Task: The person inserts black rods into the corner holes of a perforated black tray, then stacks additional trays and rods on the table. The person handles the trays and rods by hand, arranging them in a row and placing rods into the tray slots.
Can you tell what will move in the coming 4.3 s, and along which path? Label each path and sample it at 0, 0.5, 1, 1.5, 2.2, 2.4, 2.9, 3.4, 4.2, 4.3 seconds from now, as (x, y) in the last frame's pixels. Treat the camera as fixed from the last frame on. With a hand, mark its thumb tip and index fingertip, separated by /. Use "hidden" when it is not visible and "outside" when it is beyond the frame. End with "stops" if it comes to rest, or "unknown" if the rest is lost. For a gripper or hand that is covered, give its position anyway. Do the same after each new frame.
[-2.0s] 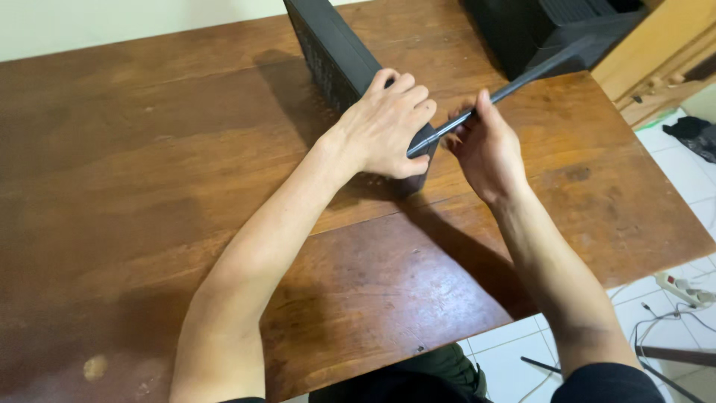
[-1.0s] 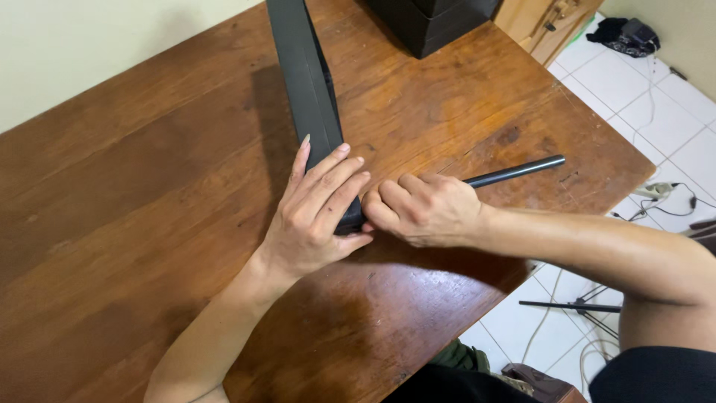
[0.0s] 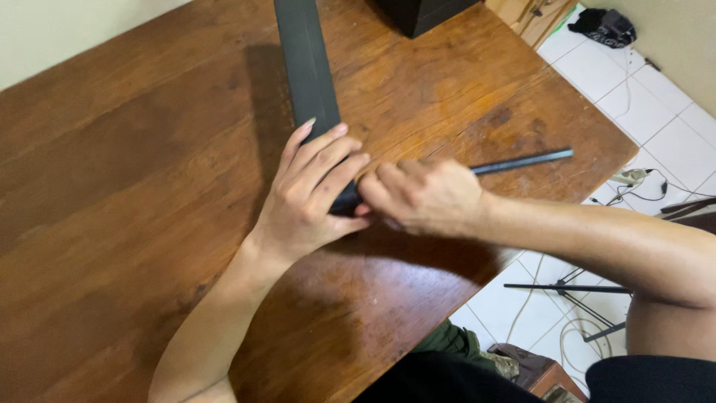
black perforated tray: (315, 101) (308, 105) (321, 101) (319, 106) (309, 97) (306, 87) (318, 80) (327, 70) (316, 68) (311, 69)
black rod: (470, 171) (473, 163) (468, 176) (467, 167) (408, 171) (372, 153) (364, 146) (357, 140) (365, 153) (366, 155)
left hand: (368, 204)/(362, 158) (385, 218)/(357, 171) (376, 203)/(364, 185) (361, 192)/(357, 182) (297, 155)/(295, 122) (271, 111)/(239, 95) (283, 70)/(225, 64) (290, 69)/(227, 70) (286, 75)/(231, 74) (283, 75)/(230, 73)
right hand: (361, 205)/(382, 180) (368, 205)/(389, 188) (391, 206)/(408, 198) (374, 203)/(391, 186) (302, 165)/(318, 145) (252, 127)/(275, 119) (262, 103)/(285, 85) (272, 104)/(284, 100) (279, 117)/(291, 73) (285, 121)/(290, 69)

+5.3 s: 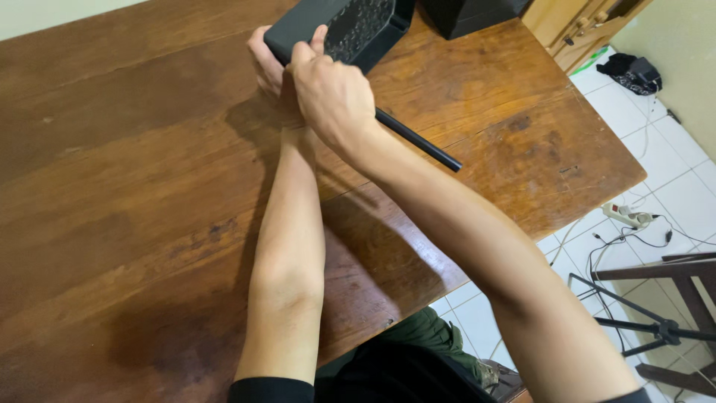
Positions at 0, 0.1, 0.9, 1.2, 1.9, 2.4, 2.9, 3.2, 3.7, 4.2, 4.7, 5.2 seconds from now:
black perforated tray: (345, 31) (343, 26) (342, 27) (341, 34) (342, 30) (337, 34) (340, 25) (333, 29) (289, 45) (316, 68) (266, 140) (257, 131)
black rod: (378, 114) (381, 104) (385, 115) (386, 119) (380, 115) (374, 111) (389, 105) (390, 106) (316, 30) (368, 57) (408, 57) (402, 80)
left hand: (322, 23)/(273, 25) (321, 23)/(272, 24) (321, 26)/(270, 25) (317, 24)/(270, 26) (313, 31)/(278, 30) (324, 37)/(277, 33) (325, 28)/(275, 28) (316, 30)/(262, 21) (299, 122)/(290, 83) (350, 149)/(341, 115) (360, 139)/(360, 127) (357, 153)/(350, 148)
right hand: (303, 65)/(310, 62) (307, 68)/(316, 64) (292, 48)/(306, 63) (285, 58)/(301, 55) (292, 62)/(314, 58) (298, 58)/(310, 80) (296, 63)/(321, 53) (313, 69)/(318, 37) (325, 81)/(306, 57) (367, 140)/(347, 123) (370, 101)/(381, 100) (360, 123)/(368, 129)

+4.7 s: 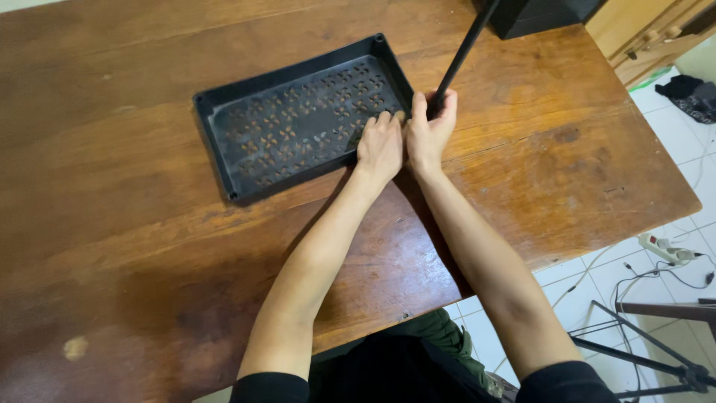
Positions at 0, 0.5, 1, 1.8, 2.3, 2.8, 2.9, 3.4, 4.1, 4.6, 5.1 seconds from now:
black perforated tray: (308, 121) (300, 110) (303, 139) (303, 139) (297, 138) stops
black rod: (463, 54) (454, 77) (472, 68) (474, 52) (467, 54) (463, 60) (466, 62) (458, 63) (458, 63) (457, 58) (450, 55)
left hand: (399, 132)/(401, 120) (395, 146)/(389, 140) (408, 159)/(405, 146) (388, 152)/(394, 122) stops
right hand: (416, 95)/(427, 95) (403, 116)/(411, 122) (417, 106)/(430, 124) (417, 104)/(425, 106) (412, 111)/(426, 103) (413, 111)/(424, 110) (406, 117)/(421, 110) (404, 122)/(421, 108) (403, 123)/(424, 104) (405, 101)/(425, 115) (405, 97)/(423, 113)

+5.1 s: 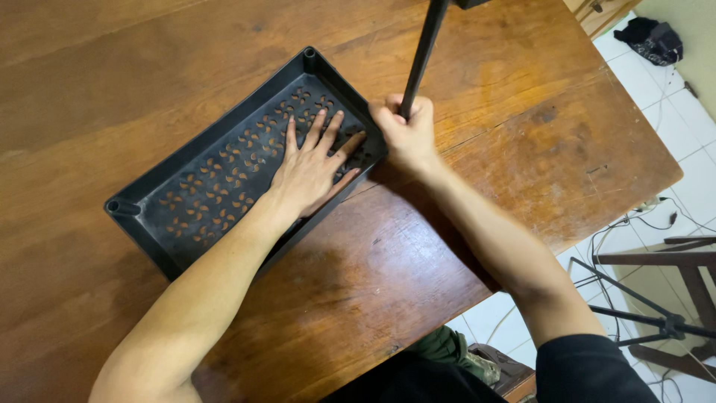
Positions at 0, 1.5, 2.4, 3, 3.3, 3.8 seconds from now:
black perforated tray: (246, 168) (253, 167) (260, 168) (255, 167) (238, 198) (238, 198)
black rod: (423, 54) (436, 55) (452, 35) (447, 41) (345, 50) (339, 92)
left hand: (359, 171)/(363, 134) (359, 168)/(362, 131) (360, 166)/(364, 129) (355, 156)/(349, 128) (312, 93)/(312, 48) (243, 99)/(214, 65)
right hand: (374, 106)/(397, 124) (379, 110)/(398, 123) (388, 104)/(415, 119) (438, 88)/(416, 99) (386, 134)/(370, 126) (434, 101)/(434, 83)

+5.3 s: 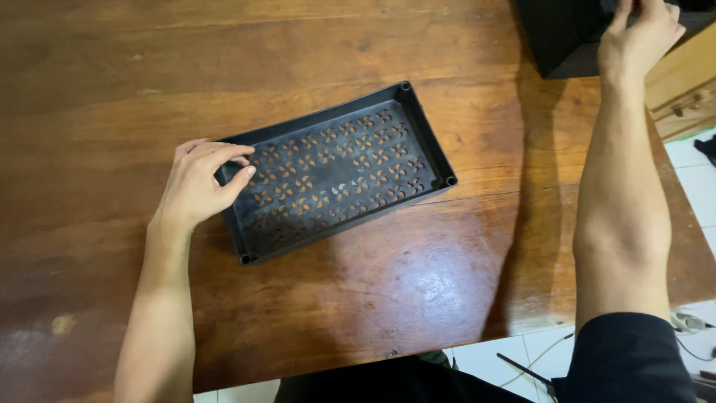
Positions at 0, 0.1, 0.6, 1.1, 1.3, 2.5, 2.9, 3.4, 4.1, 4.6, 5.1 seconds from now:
black perforated tray: (333, 174) (331, 173) (281, 164) (151, 146) (152, 144) (161, 149) (161, 152) (146, 155) stops
black perforated tray: hidden hidden hidden hidden hidden (426, 196) (340, 232) (297, 143) stops
black perforated tray: hidden hidden hidden hidden hidden (421, 194) (330, 233) (314, 234) (315, 132) (438, 119) (424, 133)
black perforated tray holding rods: (599, 22) (592, 20) (565, 16) (517, 19) (529, 29) (395, 112) (304, 138) (305, 132) (322, 108) (459, 100) (442, 117)
bunch of black rods: hidden hidden hidden hidden hidden (407, 105) (317, 140) (314, 137) (327, 108) (457, 102) (446, 128)
left hand: (250, 170)/(248, 151) (246, 174)/(242, 159) (202, 194)/(202, 200) (82, 207)/(96, 220) (80, 209)/(91, 227) (234, 205)/(224, 195) (235, 215)/(222, 194) (206, 207)/(197, 179) (229, 185)/(224, 125) (399, 157)/(376, 116) (401, 174)/(374, 136)
right hand: (624, 5)/(623, 1) (615, 11)/(610, 4) (571, 43)/(586, 22) (530, 57)/(545, 34) (531, 66)/(547, 43) (344, 214)/(353, 178) (243, 258)/(241, 221) (405, 123)/(411, 116) (417, 136)/(397, 95) (542, 127)/(515, 96) (511, 148)/(487, 117)

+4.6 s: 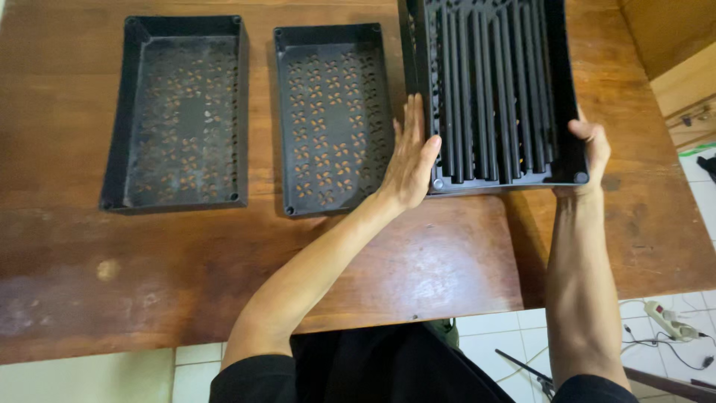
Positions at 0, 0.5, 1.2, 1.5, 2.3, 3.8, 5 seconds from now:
black perforated tray: (185, 114) (185, 114) (185, 114) (185, 114) (185, 114) (200, 59) outside
black perforated tray: (333, 119) (333, 119) (333, 119) (333, 119) (333, 119) (319, 61) (296, 3)
black perforated tray: (475, 106) (458, 120) (448, 108) (448, 108) (448, 108) (426, 56) (404, 46)
black perforated tray holding rods: (498, 90) (476, 107) (583, 113) (595, 116) (555, 116) (534, 56) (504, 29)
bunch of black rods: (494, 92) (479, 118) (561, 114) (575, 124) (539, 131) (519, 56) (488, 42)
left hand: (434, 138)/(414, 99) (431, 158)/(407, 119) (523, 169)/(499, 123) (547, 166)/(522, 126) (520, 166)/(501, 123) (274, 144)/(268, 130) (330, 152)/(322, 118)
right hand: (576, 124)/(552, 92) (541, 143)/(520, 112) (657, 150)/(643, 110) (659, 149)/(639, 118) (609, 157)/(599, 134) (465, 132)/(483, 120) (466, 69)/(520, 32)

